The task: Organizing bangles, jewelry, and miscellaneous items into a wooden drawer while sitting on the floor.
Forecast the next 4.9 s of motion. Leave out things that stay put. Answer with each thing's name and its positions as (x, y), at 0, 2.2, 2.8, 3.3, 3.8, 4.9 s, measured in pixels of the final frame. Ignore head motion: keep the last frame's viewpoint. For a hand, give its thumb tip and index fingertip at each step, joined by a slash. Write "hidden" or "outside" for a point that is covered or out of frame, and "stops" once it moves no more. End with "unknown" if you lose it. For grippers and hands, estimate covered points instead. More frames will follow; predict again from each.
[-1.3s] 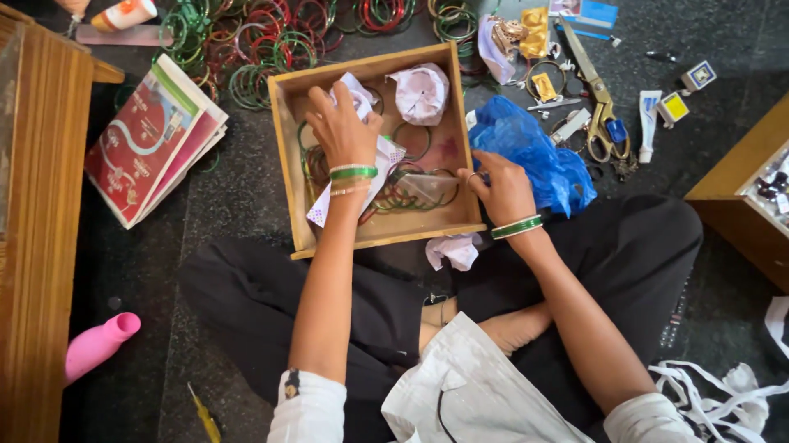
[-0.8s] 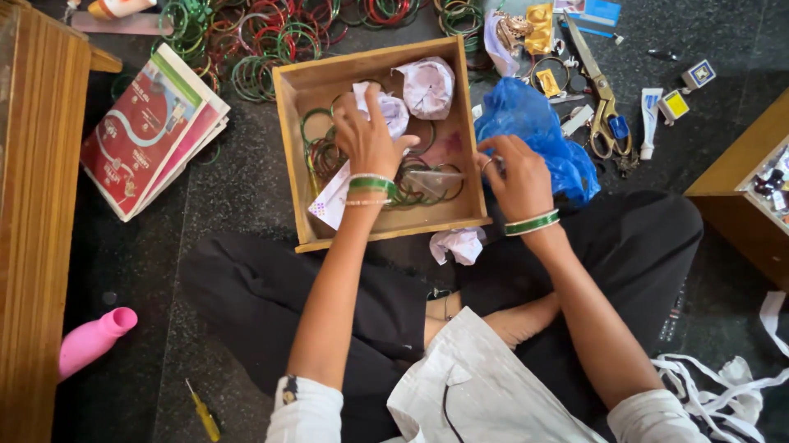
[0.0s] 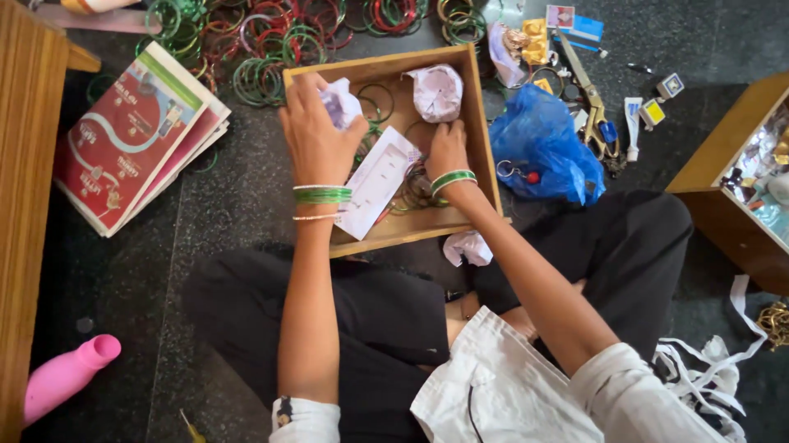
shallow wooden drawer: (392, 148) (397, 178) stops
crumpled white paper bundle: (339, 105) (438, 104) (425, 124) (449, 113) (462, 75) (462, 75)
crumpled white paper bundle: (436, 92) (436, 92) (436, 92) (436, 92) (450, 144) (472, 137)
long white printed card: (376, 183) (376, 183) (376, 183) (376, 183) (376, 183) (375, 148)
right hand: (434, 148)/(437, 127) (446, 120)/(430, 91) (439, 141)/(427, 109) (465, 120)/(443, 95) (458, 200)/(449, 182) (435, 175)/(441, 168)

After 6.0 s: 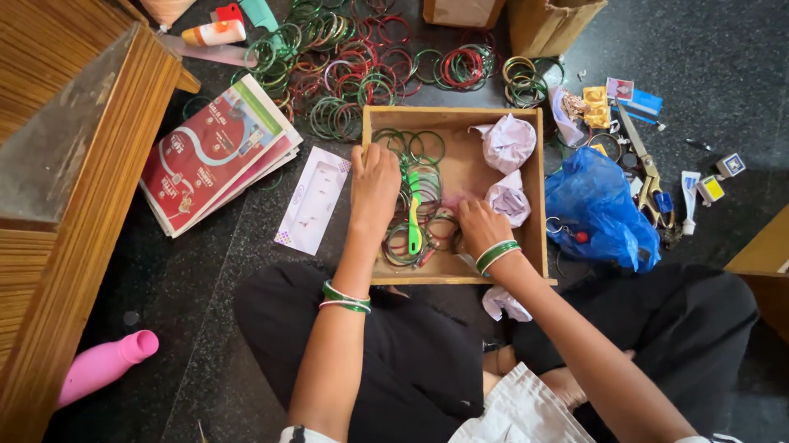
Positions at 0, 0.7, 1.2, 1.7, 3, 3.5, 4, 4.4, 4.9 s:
bunch of maroon bangles: (439, 228) (451, 196) (440, 208) (435, 215) (425, 196) (426, 201) (423, 205) (430, 209) (431, 199)
bunch of green bangles: hidden (398, 185) (397, 183) (399, 186) (414, 196) (415, 204) (414, 207) (419, 208) (422, 201)
left hand: (387, 170)/(387, 161) (402, 183)/(385, 148) (387, 165)/(388, 146) (390, 169)/(387, 153) (409, 186)/(408, 161) (416, 194)/(414, 166) (427, 181)/(435, 196) (442, 191)/(444, 207) (431, 180)/(438, 191)
right hand: (470, 230)/(466, 213) (461, 192)/(469, 167) (454, 209)/(456, 186) (444, 220)/(453, 183) (442, 198)/(434, 195) (442, 202)/(438, 201) (482, 183)/(475, 186) (482, 174)/(478, 181) (475, 191)/(464, 200)

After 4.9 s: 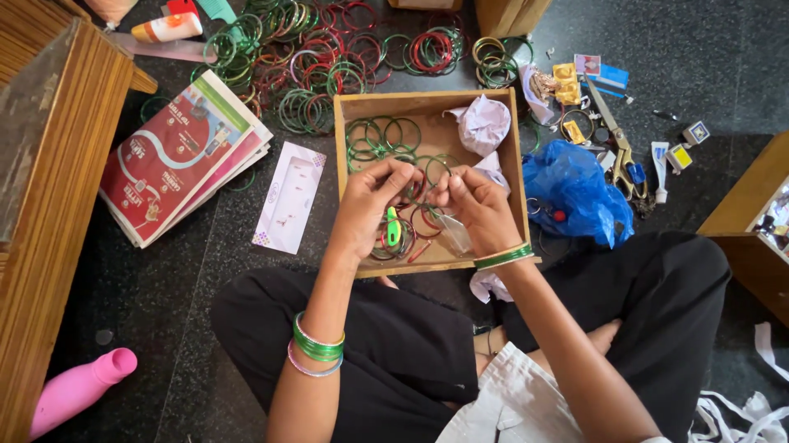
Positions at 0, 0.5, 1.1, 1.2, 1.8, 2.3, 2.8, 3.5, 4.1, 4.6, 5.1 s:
bunch of green bangles: (402, 192) (403, 184) (396, 183) (389, 180) (404, 191) (402, 196) (384, 179) (401, 186) (399, 190) (396, 193) (404, 189)
left hand: (409, 170)/(417, 181) (384, 153)/(412, 159) (389, 159)/(405, 153) (398, 164)/(401, 156) (420, 173)/(422, 176) (414, 167)/(416, 177) (392, 172)/(398, 158) (409, 181)/(409, 161) (398, 178)/(393, 165) (381, 155)/(410, 155) (359, 139)/(425, 147)
right hand: (455, 178)/(444, 188) (461, 178)/(464, 159) (444, 181)/(442, 180) (459, 171)/(452, 174) (468, 166)/(461, 170) (464, 169)/(455, 172) (466, 183)/(464, 189) (441, 188)/(449, 177) (438, 209)/(440, 200) (524, 163)/(530, 160) (431, 197)/(433, 193)

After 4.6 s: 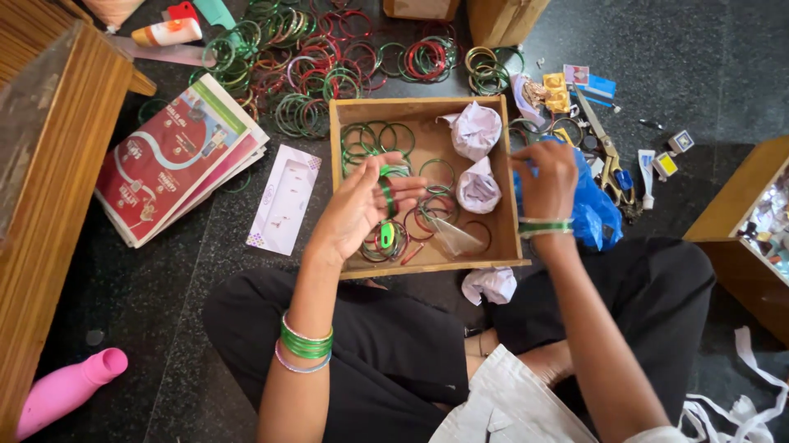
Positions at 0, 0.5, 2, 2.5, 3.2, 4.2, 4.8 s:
green and yellow handled brush: (387, 218) (387, 218) (387, 218) (387, 218) (387, 218) (381, 190) (397, 198)
bunch of maroon bangles: hidden hidden (392, 171) (391, 180) (391, 189) (366, 189) (357, 171)
bunch of green bangles: (387, 196) (396, 191) (381, 168) (371, 181) (377, 192) (354, 186) (344, 174)
left hand: (371, 158)/(400, 159) (350, 143)/(415, 150) (375, 161)/(367, 161) (379, 178)/(371, 180) (382, 179)/(391, 167) (356, 176)/(344, 156) (358, 171)/(345, 153)
right hand: (511, 165)/(517, 162) (422, 199)/(423, 195) (428, 203)/(422, 193) (422, 195)/(421, 190) (432, 179)/(436, 169) (397, 187)/(407, 177) (420, 191)/(423, 189)

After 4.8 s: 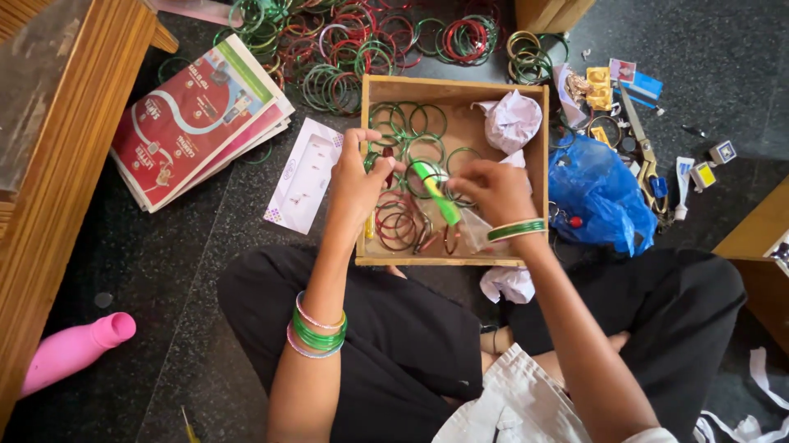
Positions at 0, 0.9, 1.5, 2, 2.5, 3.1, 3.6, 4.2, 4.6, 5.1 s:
green and yellow handled brush: (435, 192) (454, 187) (446, 188) (423, 222) stops
bunch of maroon bangles: (387, 160) (405, 172) (409, 174) (412, 165) (432, 174) (442, 188) (442, 194) (457, 173) (419, 145) (401, 131)
bunch of green bangles: (374, 161) (396, 173) (399, 175) (397, 170) (408, 187) (415, 197) (418, 205) (420, 140) (372, 123) (349, 120)
left hand: (389, 160)/(377, 140) (430, 184)/(428, 161) (435, 174)/(435, 166) (422, 167)/(426, 144) (419, 149)/(430, 140) (432, 166)/(440, 158) (439, 176)/(447, 155) (457, 196)/(470, 132) (432, 174)/(411, 111) (421, 160)/(390, 97)
right hand: (448, 187)/(451, 185) (469, 170)/(470, 169) (459, 181)/(453, 176) (490, 153)/(479, 160) (442, 189)/(462, 159) (433, 216)/(435, 161) (436, 221)/(437, 164) (471, 171)/(443, 157) (420, 177)/(410, 170) (409, 220)/(398, 214)

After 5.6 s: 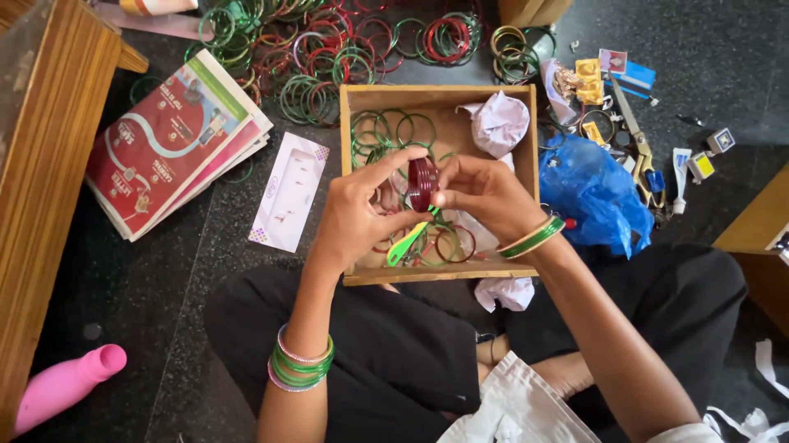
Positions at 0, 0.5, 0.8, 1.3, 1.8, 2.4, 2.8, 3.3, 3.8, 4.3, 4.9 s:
shallow wooden drawer: (440, 182) (440, 182) (440, 182) (440, 182) (440, 182) (440, 182) (440, 182) (440, 182) (440, 182) (415, 205) (410, 162)
bunch of maroon bangles: (423, 183) (428, 197) (427, 187) (428, 192) (399, 167) (424, 202) (436, 201) (498, 251) (482, 272) (477, 308) (447, 314)
bunch of green bangles: (356, 154) (388, 164) (384, 164) (379, 164) (383, 167) (387, 170) (384, 196) (380, 195) (416, 220) (459, 273) (441, 258)
left hand: (428, 219)/(420, 151) (436, 229)/(430, 160) (431, 221)/(417, 153) (433, 223)/(427, 155) (416, 200)/(396, 131) (430, 231)/(434, 164) (435, 256)/(417, 137) (395, 206)/(393, 179) (404, 221)/(405, 207) (444, 282)/(441, 287) (434, 273)/(429, 268)
right hand: (435, 203)/(441, 198) (440, 205)/(437, 167) (452, 193)/(443, 157) (446, 189)/(436, 167) (440, 203)/(445, 158) (431, 206)/(421, 178) (435, 212)/(430, 182) (503, 256)/(491, 230) (477, 302)/(474, 248) (477, 338)/(473, 304) (438, 347)/(436, 305)

